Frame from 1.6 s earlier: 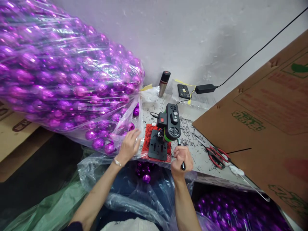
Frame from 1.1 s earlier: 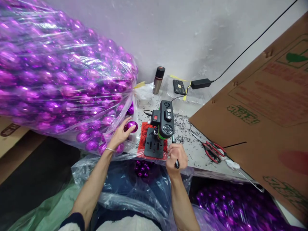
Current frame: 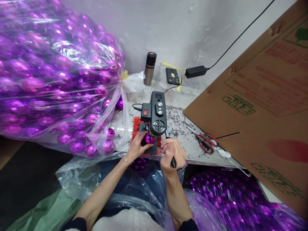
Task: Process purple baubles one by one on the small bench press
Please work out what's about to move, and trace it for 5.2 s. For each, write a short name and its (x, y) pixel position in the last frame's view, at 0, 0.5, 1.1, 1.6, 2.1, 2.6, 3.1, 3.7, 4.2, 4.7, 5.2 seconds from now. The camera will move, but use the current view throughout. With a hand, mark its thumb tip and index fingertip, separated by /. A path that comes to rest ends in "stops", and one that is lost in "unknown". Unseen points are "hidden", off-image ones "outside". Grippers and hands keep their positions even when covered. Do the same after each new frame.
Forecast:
press lever with black handle: (173, 162) (165, 164) (165, 165) (164, 165) (164, 164) (166, 163) (166, 163) (169, 163) (170, 162) (173, 161) (165, 164)
shiny purple bauble: (150, 139) (149, 139) (149, 139) (149, 139) (150, 139) (141, 174) hidden hidden hidden hidden hidden
shiny purple bauble: (111, 133) (111, 133) (111, 133) (111, 133) (111, 133) (112, 132) (114, 132) (133, 137) (135, 137) (147, 138) (149, 139)
left hand: (151, 144)/(148, 132) (152, 145)/(148, 133) (152, 145)/(148, 134) (151, 145)/(148, 134) (152, 144)/(148, 133) (118, 138)/(123, 133) (116, 136)/(116, 126) (131, 137)/(132, 133) (136, 137)/(132, 133) (150, 143)/(147, 133) (153, 144)/(148, 133)
right hand: (167, 145)/(160, 153) (164, 153)/(157, 157) (164, 154)/(157, 158) (163, 156)/(156, 157) (163, 153)/(157, 157) (164, 150)/(157, 157) (163, 150)/(156, 156) (165, 148)/(158, 155) (167, 146)/(160, 155) (168, 144)/(161, 152) (164, 152)/(157, 156)

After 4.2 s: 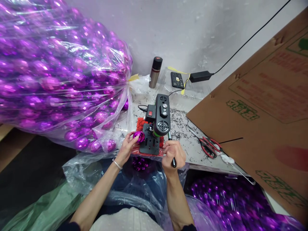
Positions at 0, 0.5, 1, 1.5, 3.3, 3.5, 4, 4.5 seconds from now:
press lever with black handle: (173, 162) (176, 160) (167, 163) (167, 164) (170, 162) (170, 162) (173, 162) (179, 157)
shiny purple bauble: (139, 137) (150, 138) (153, 139) (153, 139) hidden hidden hidden hidden
shiny purple bauble: hidden hidden hidden hidden hidden (123, 113) (135, 137) (135, 136)
left hand: (140, 137)/(136, 132) (153, 144)/(150, 133) (155, 145)/(151, 134) (155, 145)/(152, 134) unknown
right hand: (170, 146)/(163, 155) (172, 144)/(164, 152) (168, 152)/(160, 155) (166, 155)/(158, 155) (169, 149)/(160, 156) (169, 148)/(161, 156) (170, 147)/(162, 155) (175, 140)/(167, 152)

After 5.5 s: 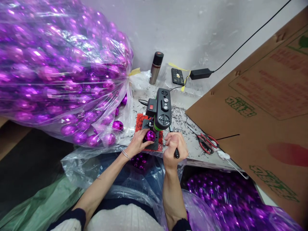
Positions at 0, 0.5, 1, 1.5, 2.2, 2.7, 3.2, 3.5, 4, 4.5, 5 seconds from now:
press lever with black handle: (176, 153) (170, 157) (167, 157) (166, 156) (171, 155) (173, 155) (176, 154) (175, 154) (174, 156) (173, 157) (167, 158)
shiny purple bauble: (150, 135) (152, 134) (152, 134) (151, 134) (146, 154) hidden hidden hidden hidden hidden hidden
shiny purple bauble: (118, 126) (118, 126) (118, 126) (118, 126) (124, 123) (128, 121) (147, 133) (149, 133) (151, 135) stops
left hand: (153, 142)/(151, 130) (154, 141)/(152, 129) (155, 141)/(152, 129) (154, 140)/(152, 129) (124, 127)/(127, 123) (130, 121)/(129, 115) (150, 136)/(146, 127) (153, 139)/(149, 128) (154, 141)/(151, 129) stops
right hand: (173, 137)/(164, 145) (168, 143)/(161, 149) (167, 148)/(159, 151) (165, 149)/(158, 150) (170, 142)/(161, 150) (172, 140)/(162, 149) (173, 138)/(164, 147) (172, 139)/(164, 147) (171, 142)/(162, 149) (171, 142)/(162, 149) (168, 148)/(158, 150)

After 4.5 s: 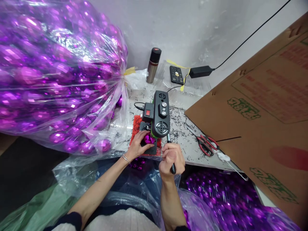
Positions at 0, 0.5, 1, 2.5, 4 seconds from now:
press lever with black handle: (173, 168) (166, 167) (164, 166) (166, 166) (177, 164)
shiny purple bauble: hidden hidden hidden (116, 117) (147, 137)
left hand: (153, 145)/(150, 132) (152, 144)/(150, 132) (152, 143)/(150, 132) (121, 119)/(119, 112) (149, 141)/(144, 130)
right hand: (170, 152)/(160, 158) (166, 156)/(157, 158) (165, 156)/(156, 157) (165, 153)/(157, 158) (172, 146)/(164, 154)

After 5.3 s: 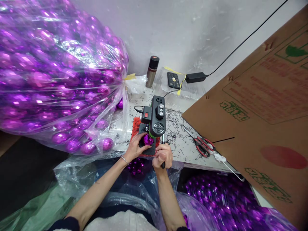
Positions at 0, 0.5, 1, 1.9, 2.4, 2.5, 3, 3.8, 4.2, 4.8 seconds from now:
press lever with black handle: (163, 164) (159, 164) (168, 163) (169, 163) (172, 161) (173, 161) (174, 160) (163, 164) (161, 164) (171, 163)
shiny purple bauble: (149, 139) (147, 142) (141, 151) hidden hidden hidden hidden hidden hidden hidden
shiny purple bauble: hidden hidden hidden (122, 114) (137, 137) (138, 135) (146, 137) (149, 140) (149, 139) (145, 152)
left hand: (150, 146)/(147, 134) (151, 145)/(148, 133) (133, 136)/(134, 130) (125, 115)/(121, 109) (136, 135)/(134, 133) (138, 134)/(136, 131) (149, 143)/(144, 132) (150, 145)/(147, 134) (151, 145)/(147, 134) (146, 159)/(146, 145)
right hand: (162, 155)/(155, 156) (160, 154)/(154, 157) (168, 148)/(158, 156) (167, 148)/(158, 157) (169, 145)/(160, 154) (170, 144)/(161, 154) (171, 142)/(162, 152) (163, 154)/(155, 156) (161, 154)/(154, 157) (170, 146)/(160, 155)

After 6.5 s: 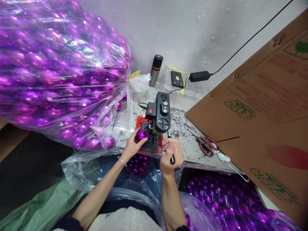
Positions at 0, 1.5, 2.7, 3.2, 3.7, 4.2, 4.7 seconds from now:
shiny purple bauble: (142, 135) (150, 135) (152, 137) (151, 137) (151, 137) (147, 142) (135, 174)
left hand: (147, 138)/(141, 128) (153, 142)/(149, 131) (154, 144)/(151, 131) (154, 144)/(152, 131) (155, 145)/(152, 132) (152, 152)/(150, 139) (122, 106)/(120, 100)
right hand: (170, 145)/(161, 152) (173, 142)/(164, 150) (168, 149)/(159, 153) (168, 151)/(159, 154) (169, 151)/(160, 155) (175, 142)/(165, 152) (170, 145)/(161, 153)

